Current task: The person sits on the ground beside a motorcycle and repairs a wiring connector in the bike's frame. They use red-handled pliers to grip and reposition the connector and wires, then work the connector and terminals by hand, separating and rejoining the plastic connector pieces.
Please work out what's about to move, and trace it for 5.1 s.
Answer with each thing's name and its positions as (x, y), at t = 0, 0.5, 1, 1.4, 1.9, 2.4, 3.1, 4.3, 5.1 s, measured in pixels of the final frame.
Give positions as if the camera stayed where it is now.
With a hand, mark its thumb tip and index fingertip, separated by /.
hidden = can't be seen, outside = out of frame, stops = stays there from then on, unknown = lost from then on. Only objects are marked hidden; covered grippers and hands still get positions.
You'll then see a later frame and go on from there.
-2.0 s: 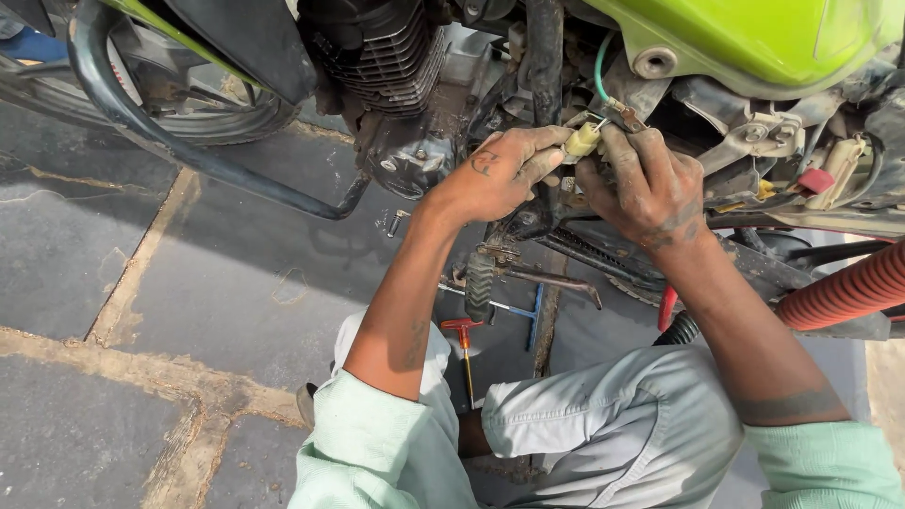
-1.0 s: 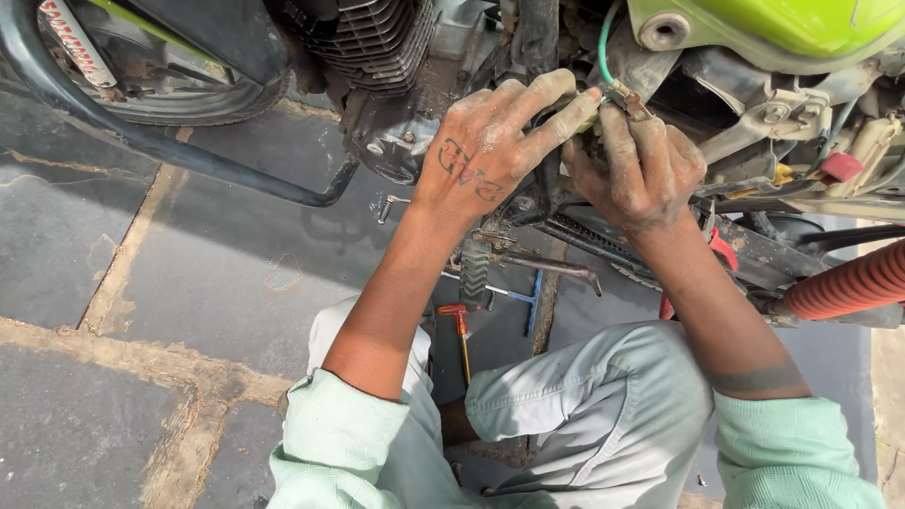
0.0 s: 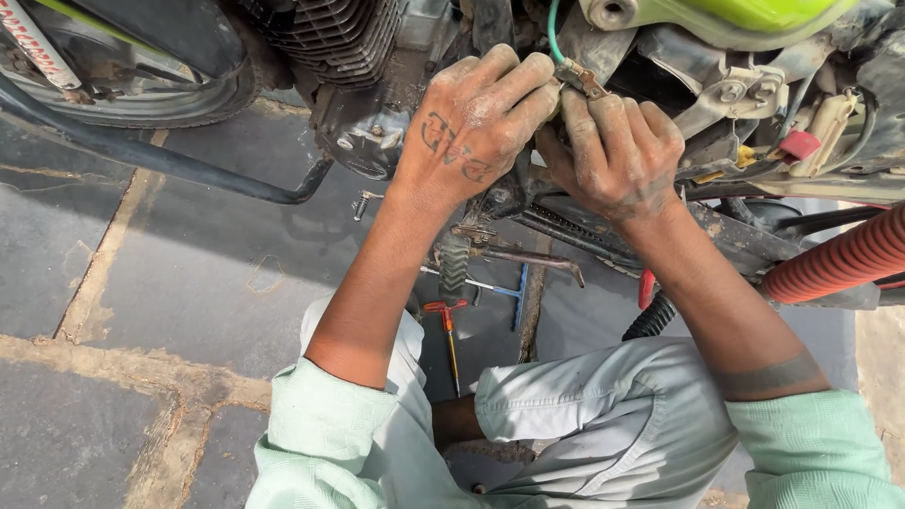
yellow plastic wiring connector: hidden hidden (554, 111) (560, 114) (587, 119) (589, 123) (557, 108) stops
white plastic wiring connector: hidden hidden hidden hidden hidden hidden hidden (510, 220) (541, 158)
left hand: (536, 96)/(547, 83) (537, 99)/(544, 94) (519, 116)/(546, 80) (545, 146)/(554, 82) (533, 225)/(575, 131) (539, 246)/(581, 146) (512, 247)/(533, 185) (492, 229)/(508, 187) (484, 160)/(478, 150)
right hand: (547, 112)/(571, 91) (546, 113)/(568, 105) (551, 128)/(582, 101) (556, 138)/(592, 101) (576, 151)/(608, 111) (598, 151)/(618, 116) (614, 133)/(629, 128) (595, 142)/(614, 115) (602, 141)/(622, 116)

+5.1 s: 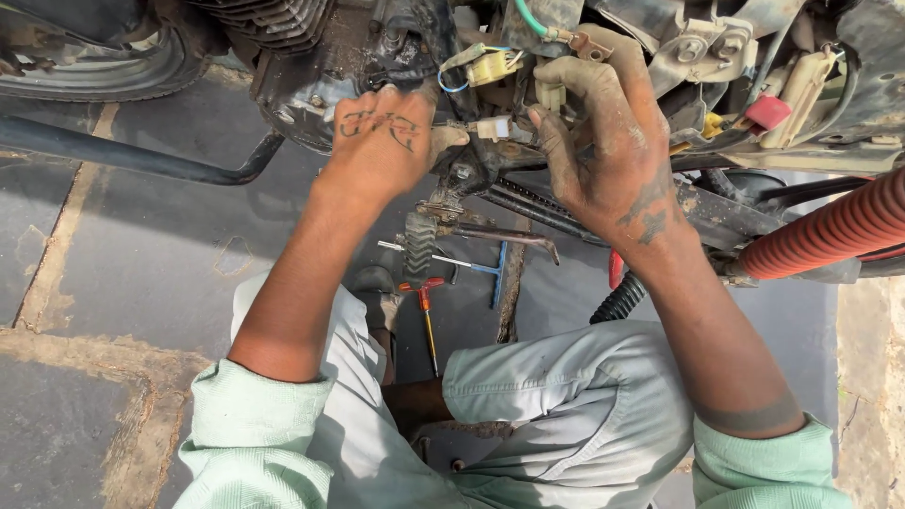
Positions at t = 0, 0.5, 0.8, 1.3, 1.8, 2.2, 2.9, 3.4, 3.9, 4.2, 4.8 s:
white plastic wiring connector: (492, 129) (480, 123) (478, 139) (468, 140) (453, 132) (459, 134) (463, 136) (459, 129) hidden hidden hidden
left hand: (428, 133)/(423, 123) (420, 126)/(417, 87) (443, 143)/(425, 83) (423, 128)/(424, 81) (436, 161)/(404, 151) (439, 149)/(430, 105) (440, 154)/(429, 82) (440, 150)/(434, 83) (438, 113)/(430, 109) (437, 107)/(420, 78) (439, 107)/(437, 81)
right hand: (536, 108)/(551, 77) (537, 110)/(528, 98) (484, 161)/(487, 136) (475, 155)/(468, 112) (471, 138)/(463, 102) (481, 147)/(489, 79) (477, 153)/(482, 86) (470, 142)/(474, 75) (454, 123)/(483, 88) (447, 132)/(475, 85) (444, 112)/(496, 87)

